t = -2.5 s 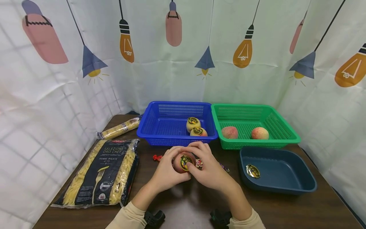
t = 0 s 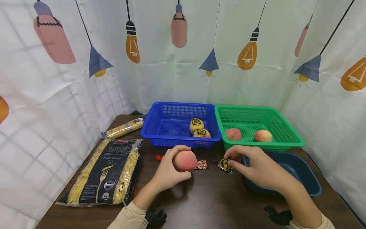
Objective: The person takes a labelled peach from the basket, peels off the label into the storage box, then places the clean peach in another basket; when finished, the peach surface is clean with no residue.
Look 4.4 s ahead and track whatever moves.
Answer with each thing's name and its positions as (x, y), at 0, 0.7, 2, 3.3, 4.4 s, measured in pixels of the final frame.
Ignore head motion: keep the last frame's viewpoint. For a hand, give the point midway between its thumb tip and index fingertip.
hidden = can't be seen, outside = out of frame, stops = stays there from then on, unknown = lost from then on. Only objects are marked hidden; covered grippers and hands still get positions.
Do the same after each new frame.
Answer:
pink peach: (185, 161) (184, 160) (184, 159) (192, 163) (241, 131)
round black and gold label: (226, 164) (257, 169) (256, 176) stops
left hand: (185, 163) (185, 162) (183, 160) (191, 165) (240, 130)
right hand: (222, 164) (249, 167) (261, 142) (291, 136) (291, 136)

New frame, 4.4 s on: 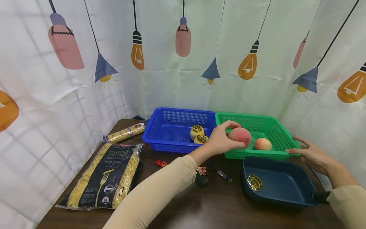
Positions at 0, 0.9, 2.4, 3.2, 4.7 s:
pink peach: (240, 137) (247, 136) (251, 139) stops
yellow peach: (197, 132) (197, 132) (197, 132) (197, 132) (191, 120)
round black and gold label: (197, 128) (197, 128) (197, 128) (197, 128) (189, 120)
left hand: (239, 137) (248, 141) (212, 122) (195, 124) (190, 116)
right hand: (289, 144) (289, 144) (236, 154) (213, 150) (211, 144)

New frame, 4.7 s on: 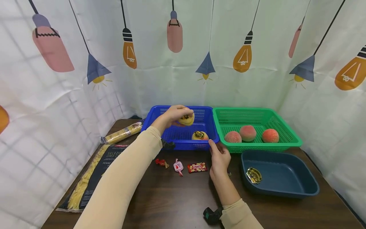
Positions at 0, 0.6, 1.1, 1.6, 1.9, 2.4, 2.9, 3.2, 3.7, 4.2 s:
yellow peach: (186, 118) (193, 127) (188, 148) (185, 152) (190, 155) stops
round black and gold label: (184, 117) (186, 126) (183, 148) (184, 152) (191, 156) (194, 157) (195, 158) (194, 160) (205, 163) (239, 151)
left hand: (186, 113) (189, 122) (185, 146) (183, 152) (187, 155) (191, 157) (190, 157) (189, 156) stops
right hand: (208, 140) (208, 141) (208, 140) (211, 147) (206, 146) (186, 156) (189, 160) (193, 161) (206, 163) (238, 149)

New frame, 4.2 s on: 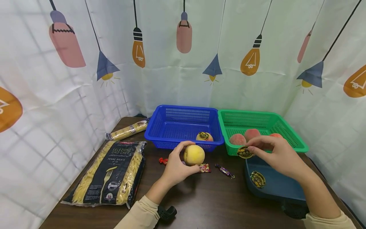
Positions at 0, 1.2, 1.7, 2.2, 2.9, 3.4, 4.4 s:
yellow peach: (194, 155) (194, 157) (195, 157) (194, 157) (196, 157) (212, 165) (241, 123)
round black and gold label: (245, 153) (258, 179) stops
left hand: (191, 156) (192, 158) (191, 158) (191, 158) (193, 159) (209, 166) (240, 124)
right hand: (243, 152) (252, 176) (250, 174) (257, 154) (289, 135) (294, 140) (294, 141)

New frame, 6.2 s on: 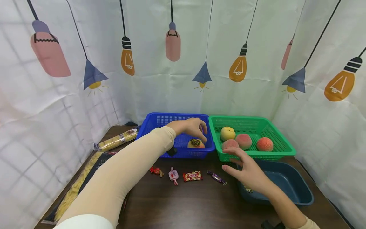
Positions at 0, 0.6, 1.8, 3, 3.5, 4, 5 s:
yellow peach with red blush: (196, 144) (198, 144) (195, 138) (192, 147) (189, 162) (184, 165) (186, 171)
round black and gold label: (196, 142) (197, 142) (188, 137) (181, 150) (178, 161) (177, 163) (190, 171)
left hand: (201, 139) (200, 146) (195, 139) (187, 145) (178, 163) (178, 165) (183, 170)
right hand: (219, 160) (201, 160) (204, 147) (203, 148) (202, 147) (204, 159) (182, 172)

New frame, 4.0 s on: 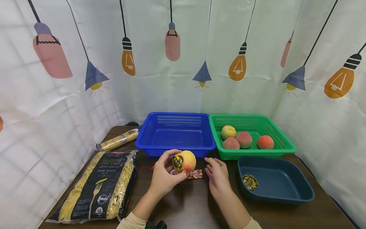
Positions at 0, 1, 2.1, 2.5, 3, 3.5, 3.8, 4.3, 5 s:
round black and gold label: (178, 162) (191, 169) (233, 155) (252, 171) (258, 184) stops
left hand: (179, 164) (184, 168) (182, 167) (181, 165) (180, 164) (181, 165) (181, 165) (183, 167) (185, 168)
right hand: (205, 157) (183, 170) (229, 154) (247, 167) (252, 182) (250, 177) (259, 153) (283, 134) (284, 141)

